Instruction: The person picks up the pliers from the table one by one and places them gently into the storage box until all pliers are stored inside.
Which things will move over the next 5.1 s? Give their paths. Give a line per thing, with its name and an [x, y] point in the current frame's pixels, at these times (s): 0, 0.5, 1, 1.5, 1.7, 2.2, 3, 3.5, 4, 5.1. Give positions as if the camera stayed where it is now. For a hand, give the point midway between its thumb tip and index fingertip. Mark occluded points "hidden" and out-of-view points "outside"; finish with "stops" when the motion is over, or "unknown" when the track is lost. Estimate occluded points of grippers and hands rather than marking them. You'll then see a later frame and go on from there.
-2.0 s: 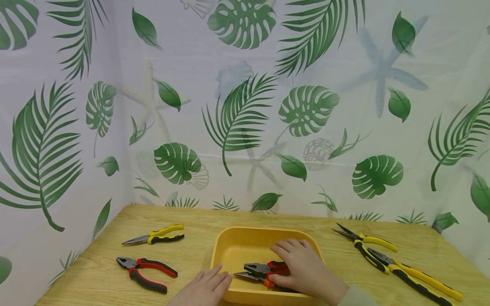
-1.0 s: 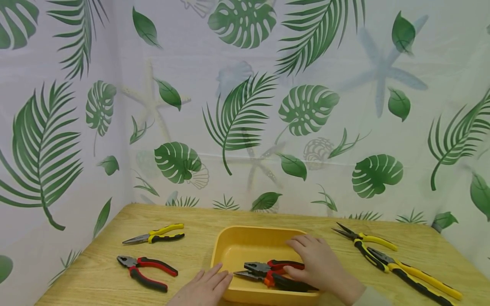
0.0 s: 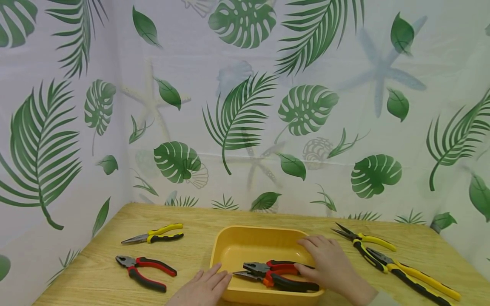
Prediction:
right hand: [298, 246] [304, 244] [308, 244] [311, 244] [314, 244] [318, 244] [325, 245] [329, 246] [335, 250] [350, 255]

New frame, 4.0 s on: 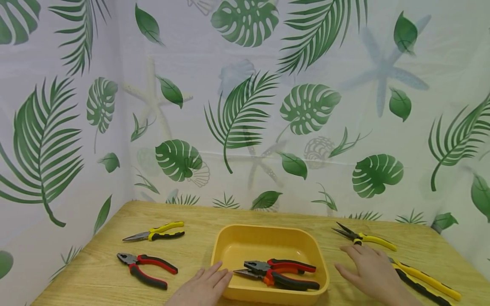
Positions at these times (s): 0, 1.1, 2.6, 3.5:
right hand: [335, 249] [351, 255] [376, 259] [387, 263]

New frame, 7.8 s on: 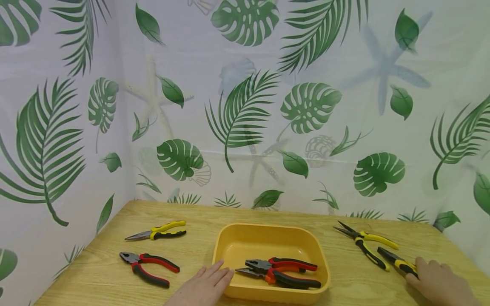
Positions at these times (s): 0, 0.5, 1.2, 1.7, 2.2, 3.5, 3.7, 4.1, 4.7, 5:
yellow and black combination pliers: hidden hidden [386, 259] [345, 246] [307, 240] [276, 240] [275, 240] [275, 243] [276, 246] [277, 247]

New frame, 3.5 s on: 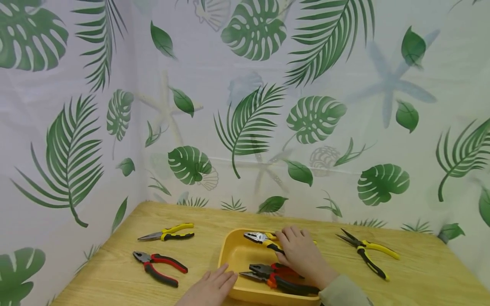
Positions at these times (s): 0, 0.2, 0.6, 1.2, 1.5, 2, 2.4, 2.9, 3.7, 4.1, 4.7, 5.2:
yellow and black combination pliers: [279, 245] [278, 245] [278, 248] [279, 250] [280, 252] [280, 254] [280, 254] [279, 254] [278, 257] stops
right hand: [280, 236] [279, 236] [280, 240] [281, 244] [282, 244] [282, 246] [282, 246] [281, 247] [280, 249] [279, 250] stops

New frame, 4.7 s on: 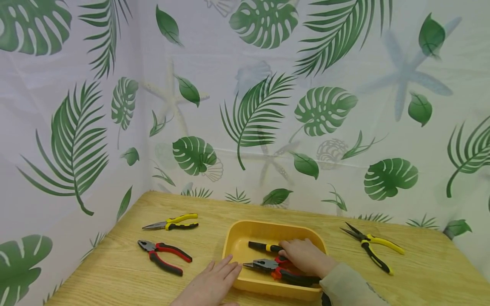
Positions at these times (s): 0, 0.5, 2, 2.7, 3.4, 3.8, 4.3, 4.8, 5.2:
right hand: [284, 246] [284, 245] [290, 233] [295, 235] [302, 231] [306, 231] [312, 230] [319, 229] [322, 228]

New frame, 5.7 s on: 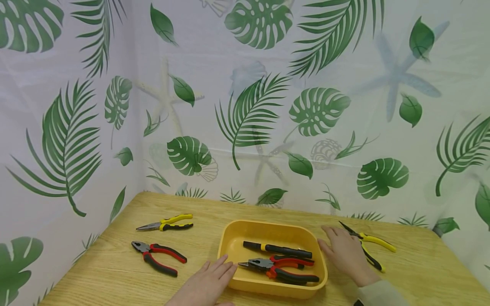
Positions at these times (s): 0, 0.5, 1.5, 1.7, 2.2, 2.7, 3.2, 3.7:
right hand: [320, 225] [326, 224] [336, 228] [337, 227] [339, 227] [343, 228] [346, 229] [348, 229]

